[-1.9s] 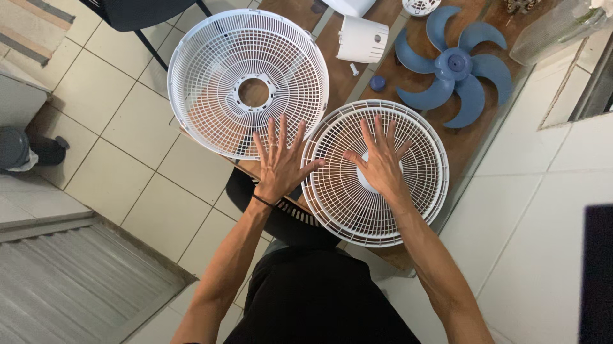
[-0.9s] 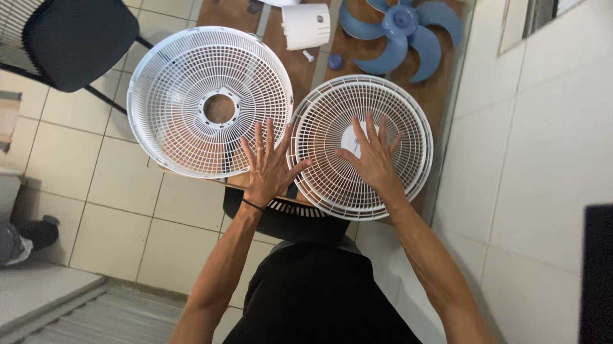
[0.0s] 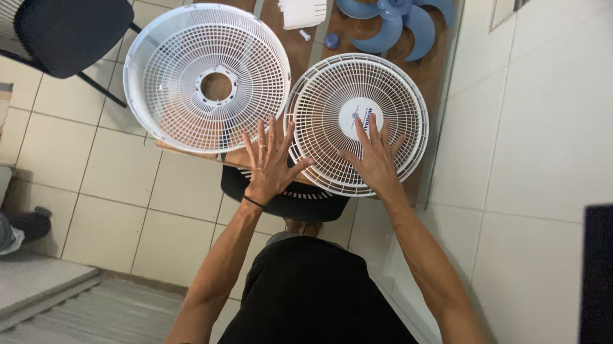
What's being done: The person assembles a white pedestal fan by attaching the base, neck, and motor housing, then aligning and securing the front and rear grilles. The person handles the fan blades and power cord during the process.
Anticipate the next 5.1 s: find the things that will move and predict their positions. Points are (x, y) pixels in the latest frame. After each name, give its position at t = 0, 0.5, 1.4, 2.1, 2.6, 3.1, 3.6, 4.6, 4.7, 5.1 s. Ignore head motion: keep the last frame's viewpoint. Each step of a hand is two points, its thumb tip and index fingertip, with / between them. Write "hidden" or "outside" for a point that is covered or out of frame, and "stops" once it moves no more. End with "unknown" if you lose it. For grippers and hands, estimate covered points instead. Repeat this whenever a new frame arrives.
left hand: (313, 165)/(291, 123) (306, 160)/(282, 118) (202, 68)/(186, 20) (234, 20)/outside outside outside outside outside outside outside
right hand: (337, 155)/(357, 121) (332, 152)/(351, 119) (233, 62)/(263, 36) (256, 20)/(290, 8) outside outside outside outside outside outside

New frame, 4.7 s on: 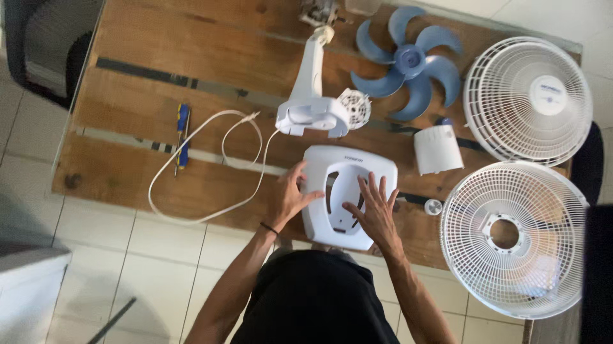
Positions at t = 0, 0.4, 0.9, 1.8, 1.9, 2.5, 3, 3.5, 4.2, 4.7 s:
white fan neck with motor: (310, 76) (310, 76) (310, 76) (304, 81) (304, 81) (301, 81) (291, 83) stops
left hand: (320, 195)/(304, 162) (317, 168)/(306, 155) (319, 83)/(295, 72) (307, 101)/(300, 100) (306, 102)/(300, 98) (299, 95)/(288, 86) (290, 158)/(283, 149) (287, 180)/(278, 170) (259, 163)/(247, 151) (273, 185)/(246, 159)
right hand: (342, 206)/(360, 177) (346, 186)/(360, 157) (351, 170)/(362, 148) (349, 177)/(357, 158) (347, 176)/(354, 157) (350, 178)/(357, 158) (355, 188)/(360, 167) (341, 188)/(344, 172) (309, 185)/(312, 171) (308, 197)/(314, 177)

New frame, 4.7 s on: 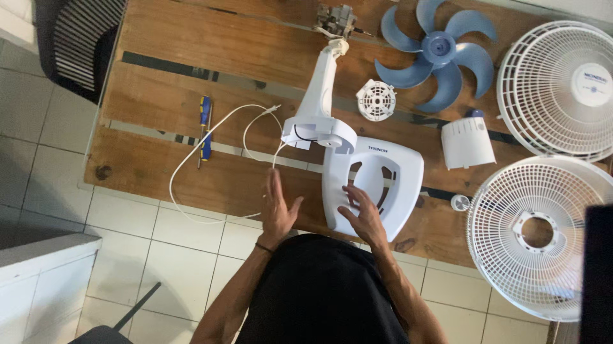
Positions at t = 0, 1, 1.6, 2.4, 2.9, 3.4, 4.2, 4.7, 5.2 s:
white fan base: (372, 187) (372, 187) (372, 187) (372, 187) (372, 187) (375, 174) (449, 132) (440, 82) (445, 78)
white power cord: (225, 162) (218, 163) (226, 155) (246, 183) (254, 194) (260, 189) (261, 204) (267, 202) (285, 206)
left hand: (302, 198)/(275, 172) (261, 124)/(256, 104) (206, 127)/(198, 127) (332, 216)/(332, 210) (348, 246)/(356, 208) (349, 224)/(361, 210) (382, 192)/(398, 192) (376, 153)/(388, 147) (380, 149)/(391, 143)
right hand: (338, 209)/(344, 188) (334, 204)/(338, 186) (341, 203)/(343, 194) (401, 209)/(403, 202) (383, 206)/(371, 200) (382, 201)/(380, 194) (445, 189)/(451, 181) (408, 139)/(403, 134) (408, 134)/(404, 131)

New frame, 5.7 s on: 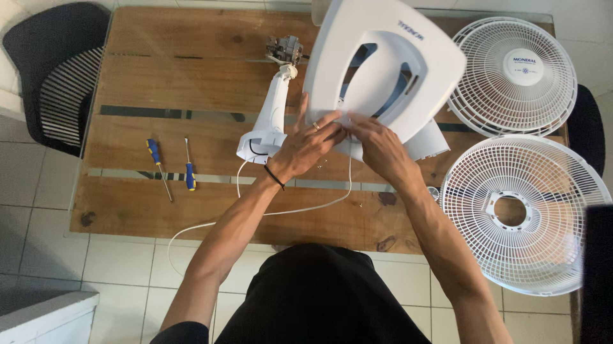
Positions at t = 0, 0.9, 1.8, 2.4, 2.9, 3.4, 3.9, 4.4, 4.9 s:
white fan base: (381, 75) (373, 74) (426, 84) (429, 97) (410, 91) (387, 94) (365, 131) (358, 168) (366, 207)
white power cord: (263, 214) (276, 207) (341, 219) (315, 223) (297, 204) (271, 197) (302, 216) (296, 228) (298, 229)
left hand: (335, 141)/(343, 137) (336, 133)/(337, 132) (360, 138)/(364, 131) (316, 167)/(318, 167) (333, 201)/(322, 171) (349, 139)/(351, 132) (300, 218)/(308, 215) (257, 256)/(262, 261) (255, 257)/(258, 256)
right hand: (363, 135)/(350, 125) (353, 155)/(366, 103) (392, 165)/(420, 115) (394, 185)/(430, 132) (376, 158)/(404, 111) (357, 162)/(375, 118) (348, 196)/(355, 153) (337, 221)/(343, 184) (332, 250)/(345, 214)

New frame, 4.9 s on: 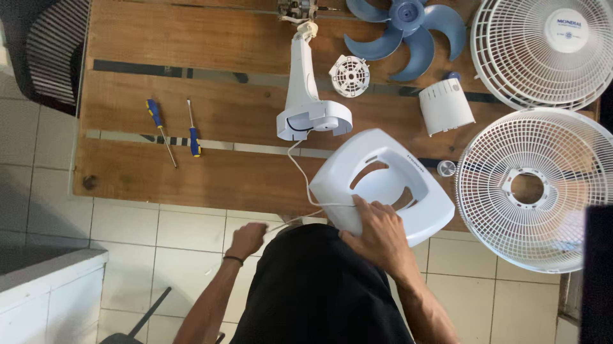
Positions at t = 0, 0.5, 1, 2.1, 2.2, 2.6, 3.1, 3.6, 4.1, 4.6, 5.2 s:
white fan base: (381, 188) (372, 198) (316, 193) (257, 201) (258, 203) (256, 204) (272, 205) (283, 215) (282, 212) (297, 188) (291, 165)
white fan neck with motor: (302, 75) (302, 75) (302, 75) (302, 75) (302, 75) (302, 75) (302, 75) (201, 68) (100, 56) (147, 10) (174, 41)
white power cord: (305, 203) (292, 178) (254, 196) (235, 135) stops
left hand: (262, 232)/(266, 230) (317, 221)/(315, 190) (251, 190)/(264, 190) (197, 183)/(208, 189) (200, 182)/(210, 188) (203, 183)/(215, 193) (216, 174)/(227, 182) (230, 176)/(237, 183) (232, 170)/(237, 174) (249, 143)/(254, 148) (263, 124)/(264, 122)
right hand: (344, 232)/(357, 196) (309, 233)/(325, 191) (422, 185)/(428, 176) (337, 129)/(336, 119) (338, 131)/(336, 124) (390, 131)/(389, 126) (328, 112)/(328, 105) (262, 85)/(278, 90) (258, 77)/(264, 71) (272, 41)/outside (319, 117)/(340, 81)

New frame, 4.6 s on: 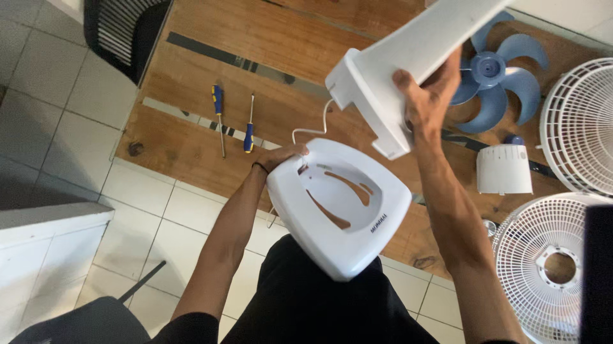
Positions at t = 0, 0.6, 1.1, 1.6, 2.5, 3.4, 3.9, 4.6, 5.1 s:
white fan base: (339, 205) (339, 181) (351, 177) (351, 180) (352, 168) (333, 161) (315, 169) (316, 172) (320, 168)
white fan neck with motor: (417, 53) (555, 125) (606, 200) outside (528, 243) (413, 211) (411, 207) (429, 196) (433, 191)
white power cord: (311, 130) (311, 130) (311, 130) (311, 130) (311, 130) (311, 130) (311, 130) (341, 99) (351, 114)
left hand: (306, 150)/(308, 154) (326, 135)/(324, 133) (315, 109)/(342, 131) (301, 135)/(332, 143) (319, 115)/(333, 126) (308, 100)/(312, 115) (292, 109)/(300, 112) (313, 131)/(319, 129) (318, 131)/(322, 121)
right hand: (398, 72)/(429, 38) (410, 153)/(444, 126) (415, 183)/(449, 159) (420, 208)/(454, 190) (402, 193)/(437, 172) (366, 165)/(381, 151) (379, 157)/(403, 143) (381, 168)/(403, 158) (384, 170)/(403, 162)

